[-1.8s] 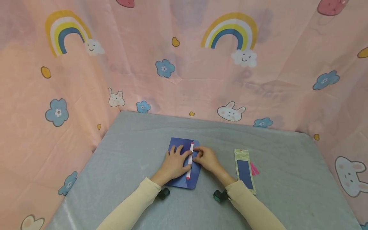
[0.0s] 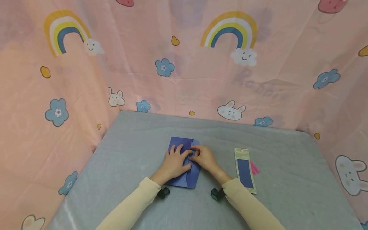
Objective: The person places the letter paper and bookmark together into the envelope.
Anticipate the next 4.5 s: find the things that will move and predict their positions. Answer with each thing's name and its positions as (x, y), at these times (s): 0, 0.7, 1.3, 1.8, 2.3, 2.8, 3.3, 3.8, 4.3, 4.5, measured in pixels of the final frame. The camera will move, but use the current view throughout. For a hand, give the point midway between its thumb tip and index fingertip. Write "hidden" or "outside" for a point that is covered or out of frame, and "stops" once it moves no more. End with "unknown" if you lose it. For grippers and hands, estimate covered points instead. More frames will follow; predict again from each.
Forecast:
right hand: (195, 153) (195, 152) (195, 152) (197, 152) (204, 153) (214, 154) (224, 154) (236, 156) (244, 159) (245, 159)

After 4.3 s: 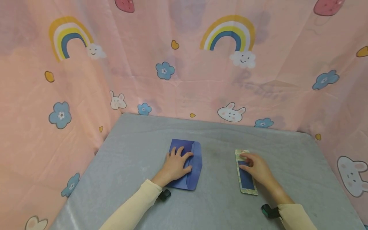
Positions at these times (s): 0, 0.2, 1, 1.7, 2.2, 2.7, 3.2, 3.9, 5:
green and blue bookmark with pink tassel: (246, 172) (245, 172) (243, 171) (245, 169) (243, 168) (238, 167) (234, 165) (224, 166) (208, 166)
right hand: (244, 160) (246, 160) (246, 159) (245, 158) (243, 155) (239, 155) (237, 154) (229, 157) (212, 157)

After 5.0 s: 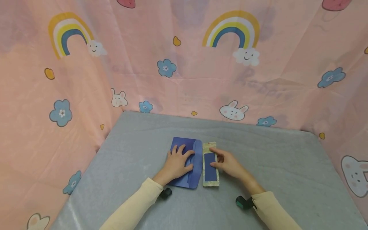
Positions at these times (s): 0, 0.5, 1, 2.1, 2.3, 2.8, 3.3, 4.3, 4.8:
green and blue bookmark with pink tassel: (210, 165) (205, 164) (200, 164) (196, 164) stops
right hand: (214, 156) (209, 156) (205, 155) (200, 154) (200, 155) (203, 152) (210, 152) (208, 152) (207, 153)

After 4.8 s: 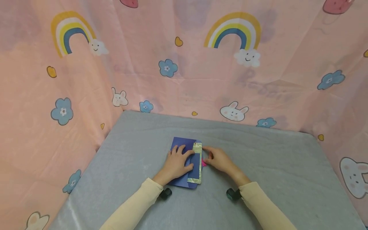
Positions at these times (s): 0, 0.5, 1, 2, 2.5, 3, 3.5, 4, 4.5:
right hand: (207, 153) (207, 152) (205, 154) (203, 155) (201, 155) (201, 154) (200, 154) (199, 153) (197, 154)

